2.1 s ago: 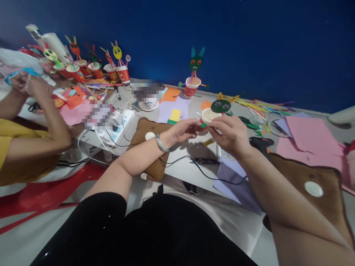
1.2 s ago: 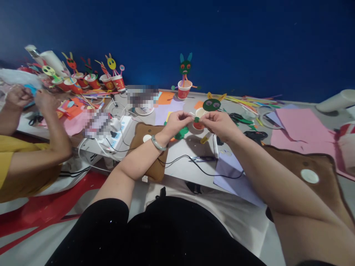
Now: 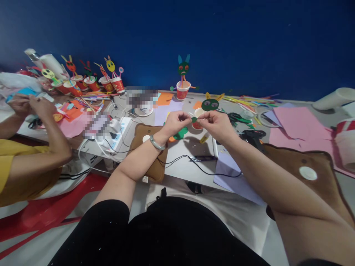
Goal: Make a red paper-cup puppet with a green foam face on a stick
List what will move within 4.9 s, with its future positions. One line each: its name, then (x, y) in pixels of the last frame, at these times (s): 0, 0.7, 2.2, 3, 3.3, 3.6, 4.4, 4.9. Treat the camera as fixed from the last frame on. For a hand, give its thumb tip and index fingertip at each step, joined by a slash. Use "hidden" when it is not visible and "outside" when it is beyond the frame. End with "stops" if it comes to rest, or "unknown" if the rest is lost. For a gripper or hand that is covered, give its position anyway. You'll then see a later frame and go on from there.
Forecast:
red cup puppet with green face and yellow ears: (198, 121) (199, 121) (200, 120) (199, 120) (199, 120) (199, 120) (199, 120) (203, 116)
left hand: (195, 121)/(189, 120) (201, 122)/(190, 121) (184, 114)/(179, 113) (185, 113)/(180, 113) (185, 113)/(181, 112) stops
right hand: (194, 122)/(199, 121) (194, 121)/(199, 123) (224, 110)/(226, 107) unknown

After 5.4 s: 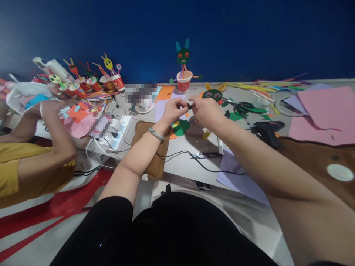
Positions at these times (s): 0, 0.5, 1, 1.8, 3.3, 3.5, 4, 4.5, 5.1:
red cup puppet with green face and yellow ears: (205, 106) (206, 107) (203, 113) stops
left hand: (187, 109)/(184, 107) (190, 107)/(188, 108) (189, 107)/(187, 107) (188, 106)/(186, 106) (194, 103)/(188, 104) (194, 102)/(188, 105) (192, 99)/(188, 105) (195, 104)/(190, 103) (195, 100)/(187, 105)
right hand: (189, 107)/(185, 103) (191, 106)/(187, 99) (215, 114)/(211, 108) (212, 114)/(207, 112) (212, 117)/(206, 117) stops

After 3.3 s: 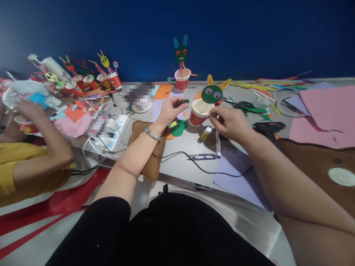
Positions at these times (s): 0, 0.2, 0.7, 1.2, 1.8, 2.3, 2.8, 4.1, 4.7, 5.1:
red cup puppet with green face and yellow ears: (200, 113) (199, 113) (198, 112) (199, 112) (197, 114) (197, 113) (198, 113) (217, 73) (208, 77) (206, 78)
left hand: (192, 103)/(186, 104) (192, 102)/(186, 104) (189, 99)/(185, 104) (192, 104)/(187, 102) (193, 99)/(185, 105) (190, 101)/(185, 104) (191, 101)/(186, 104) (190, 114)/(191, 113) stops
right hand: (210, 117)/(204, 117) (209, 117)/(204, 117) (207, 117)/(204, 117) (208, 116)/(206, 116) (207, 117)/(205, 118) (207, 117)/(206, 118) (208, 118)/(207, 118) (225, 77)/(226, 76) (214, 80)/(216, 80) (213, 80)/(214, 82)

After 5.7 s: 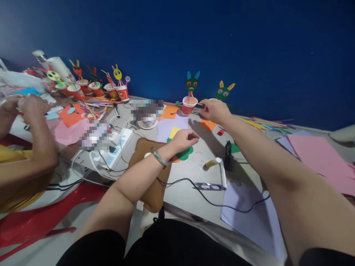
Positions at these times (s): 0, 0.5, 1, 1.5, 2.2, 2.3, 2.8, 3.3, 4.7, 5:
red cup puppet with green face and yellow ears: (215, 104) (215, 104) (215, 104) (211, 108) stops
left hand: (197, 141)/(199, 140) (197, 142)/(199, 142) (197, 142)/(198, 142) (197, 142)/(199, 143) (197, 142)/(199, 143) (197, 142)/(199, 143) (196, 141)/(198, 142) (194, 134)/(194, 134) (194, 138)/(197, 137) (194, 138)/(197, 137)
right hand: (199, 111)/(199, 105) (186, 104)/(188, 104) (186, 107)/(187, 100) (213, 110)/(217, 107) (209, 106)/(211, 108) (210, 107)/(211, 109) (211, 113)/(212, 109) (214, 118)/(213, 118) (217, 97)/(220, 94) (222, 103)/(227, 92)

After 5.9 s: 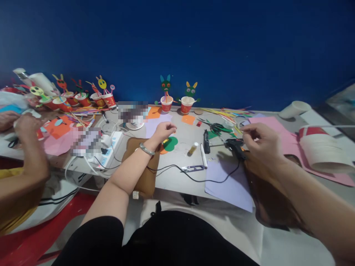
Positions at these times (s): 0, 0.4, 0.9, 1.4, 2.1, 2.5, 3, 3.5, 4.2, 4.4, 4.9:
yellow glue stick: (192, 149) (192, 149) (192, 149) (192, 149) (192, 149) (191, 145) (154, 120) (145, 123) (148, 125) stops
left hand: (175, 130)/(176, 129) (173, 126)/(175, 126) (165, 122)/(168, 121) (150, 177)/(148, 154) (183, 172)/(179, 149) (190, 151)/(190, 148) (156, 125)/(157, 123) (148, 130)/(147, 126) (163, 148)/(163, 143) (164, 148)/(163, 141) (163, 145)/(162, 139)
right hand: (241, 134)/(239, 132) (266, 165)/(261, 166) (277, 191)/(270, 193) (268, 197)/(262, 197) (229, 187)/(222, 188) (232, 192)/(225, 194) (240, 193)/(235, 195) (242, 195)/(237, 197) (234, 194)/(229, 195) (238, 195)/(231, 195) (239, 193)/(232, 193)

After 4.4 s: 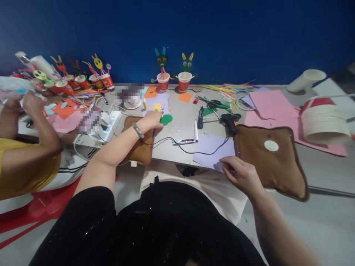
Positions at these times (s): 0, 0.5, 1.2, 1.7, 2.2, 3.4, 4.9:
orange foam circle: (159, 126) (159, 126) (159, 126) (159, 126) (159, 126) (164, 121) (184, 122)
left hand: (160, 126)/(160, 120) (160, 124)/(159, 119) (155, 124)/(160, 116) (155, 128)/(153, 124) (153, 129)/(154, 124) (163, 126)/(160, 121) (185, 122)/(178, 121)
right hand: (224, 163)/(218, 163) (226, 161)/(220, 162) (225, 162)/(221, 164) (224, 162)/(221, 163) (224, 162)/(220, 163) (210, 168)/(211, 163) (230, 144)/(226, 120)

